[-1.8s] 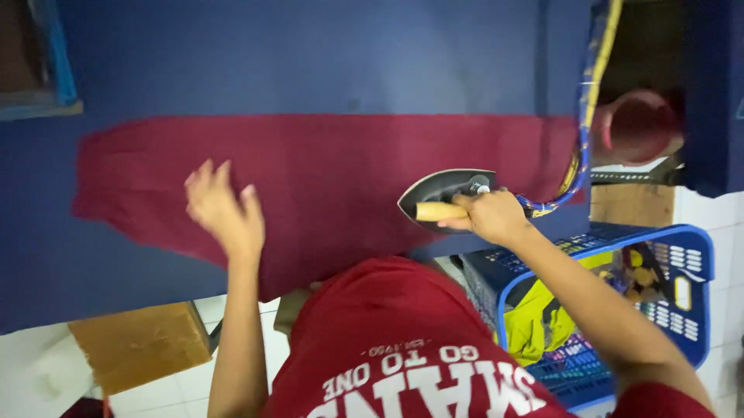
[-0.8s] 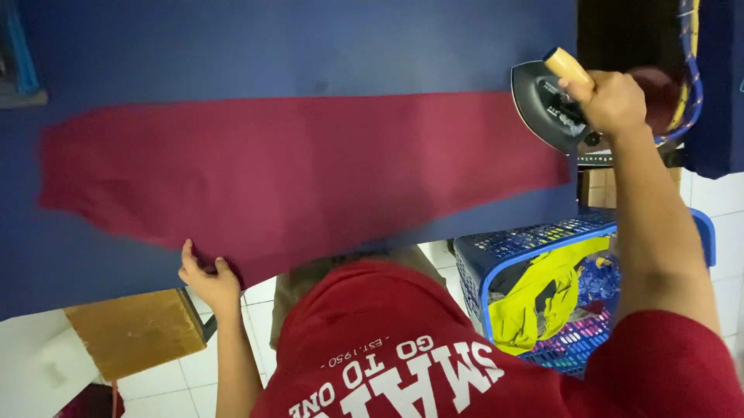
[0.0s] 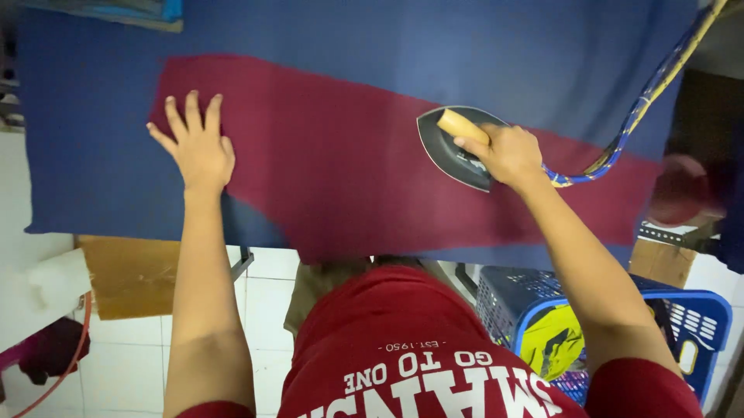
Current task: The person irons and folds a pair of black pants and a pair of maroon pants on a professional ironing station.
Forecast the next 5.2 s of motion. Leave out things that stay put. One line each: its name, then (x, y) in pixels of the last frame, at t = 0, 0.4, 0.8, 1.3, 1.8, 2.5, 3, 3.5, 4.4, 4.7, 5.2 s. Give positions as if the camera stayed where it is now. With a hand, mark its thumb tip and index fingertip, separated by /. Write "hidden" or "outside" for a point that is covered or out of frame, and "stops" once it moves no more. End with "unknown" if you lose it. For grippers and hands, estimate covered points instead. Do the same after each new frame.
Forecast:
steam iron with wooden handle: (467, 146) (356, 119) (262, 101) (329, 171) (299, 228) (583, 170) (593, 70) stops
maroon pants: (384, 168) (384, 168) (384, 168) (384, 168) (384, 168) (384, 168) (384, 168) (406, 168) (410, 156) (410, 157) (415, 154)
left hand: (218, 138)/(214, 99) (204, 139)/(186, 91) (148, 127)/(140, 108) (169, 136)/(177, 105) (88, 157)/(81, 133) (296, 249)/(312, 228) (280, 241)/(281, 216) (254, 196)/(258, 193) (246, 169)/(248, 157) (316, 152)/(312, 138) (326, 145)/(323, 134)
right hand: (459, 142)/(475, 140) (344, 113)/(377, 123) (242, 92)/(287, 95) (316, 190)/(345, 172) (272, 258)/(308, 243) (584, 162)/(596, 159) (497, 175)/(506, 153) (456, 238)/(455, 233) (463, 222)/(473, 220) (468, 228)/(474, 215) (480, 214)/(488, 205)

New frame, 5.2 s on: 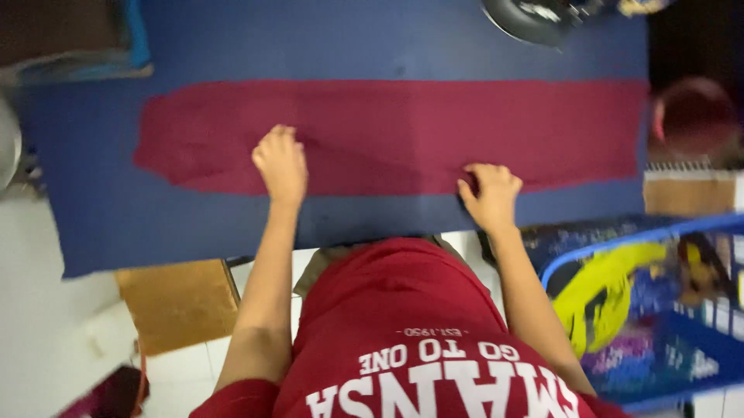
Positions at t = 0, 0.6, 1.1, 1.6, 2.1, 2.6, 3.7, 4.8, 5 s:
maroon pants: (389, 137) (374, 132) (374, 136) (306, 137) (309, 140) (311, 145) (312, 141) stops
left hand: (300, 146)/(294, 136) (351, 158)/(325, 136) (485, 180)/(497, 151) (338, 160)/(322, 147) (333, 162)/(332, 140) (361, 134)/(353, 104) (397, 163)/(392, 147) (334, 174)/(326, 173) (306, 170)/(294, 165)
right hand: (467, 181)/(472, 170) (610, 138)/(651, 128) (599, 119)/(607, 97) (374, 151)/(377, 112) (426, 137)/(430, 105) (464, 101)/(473, 72) (472, 194)/(470, 179) (444, 203)/(427, 184) (441, 208)/(427, 183)

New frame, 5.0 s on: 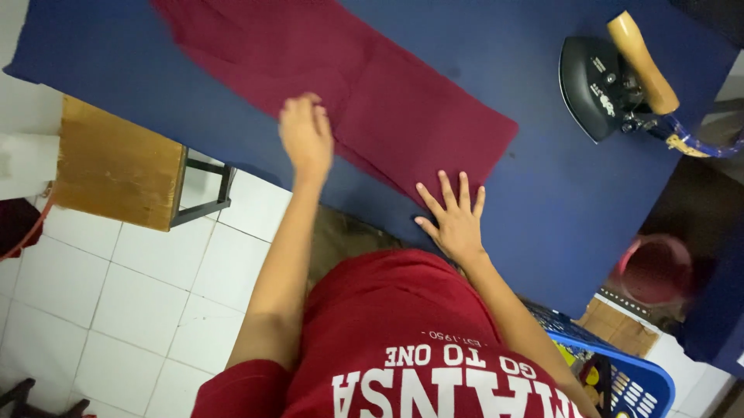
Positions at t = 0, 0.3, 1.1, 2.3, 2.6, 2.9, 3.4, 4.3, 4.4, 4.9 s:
maroon pants: (343, 84) (343, 84) (343, 84) (338, 86) (348, 100) (311, 70) (255, 31) (368, 76) (385, 100) (387, 103)
left hand: (315, 106)/(306, 94) (274, 88)/(261, 81) (282, 73)/(272, 64) (378, 120)/(384, 82) (380, 122)/(388, 80) (270, 50)/(282, 31) (168, 24)/outside (316, 59)/(307, 43) (337, 65)/(330, 46) (360, 53)/(348, 15)
right hand: (417, 216)/(418, 185) (417, 219)/(420, 186) (415, 219)/(417, 187) (470, 190)/(491, 184) (494, 179)/(505, 168) (384, 97)/(437, 67) (240, 79)/(249, 45) (409, 126)/(425, 143) (418, 146)/(432, 163) (455, 93)/(500, 65)

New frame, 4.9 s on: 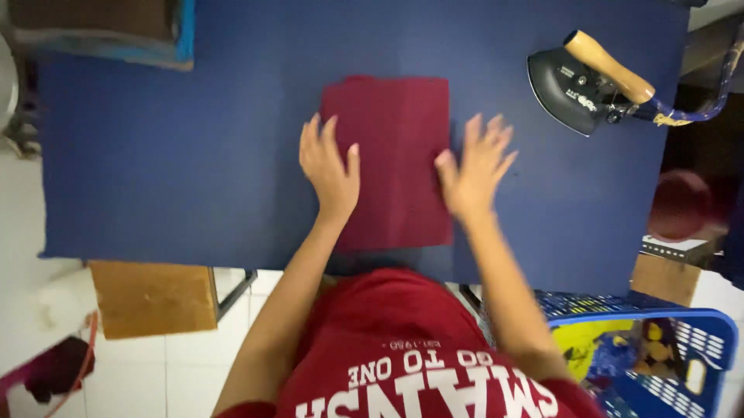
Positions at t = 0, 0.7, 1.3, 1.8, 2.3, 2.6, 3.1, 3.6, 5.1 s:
steam iron with wooden handle: (581, 88) (530, 165) (384, 120) (369, 163) (409, 224) (520, 170) (527, 170) stops
maroon pants: (389, 163) (389, 163) (389, 163) (389, 163) (389, 163) (389, 163) (377, 186) (202, 129) outside
left hand: (359, 146)/(340, 121) (352, 196)/(343, 180) (340, 253)/(339, 250) (324, 258)/(325, 251) (260, 288)/(258, 278) (308, 229)/(300, 217) (326, 194)/(312, 187) (81, 124)/(97, 85) outside
right hand: (453, 149)/(486, 115) (524, 135)/(548, 138) (363, 104)/(394, 102) (351, 161)/(380, 149) (401, 254)/(419, 234) (509, 161)/(547, 136) (402, 193)/(421, 184) (264, 117)/(290, 98) outside

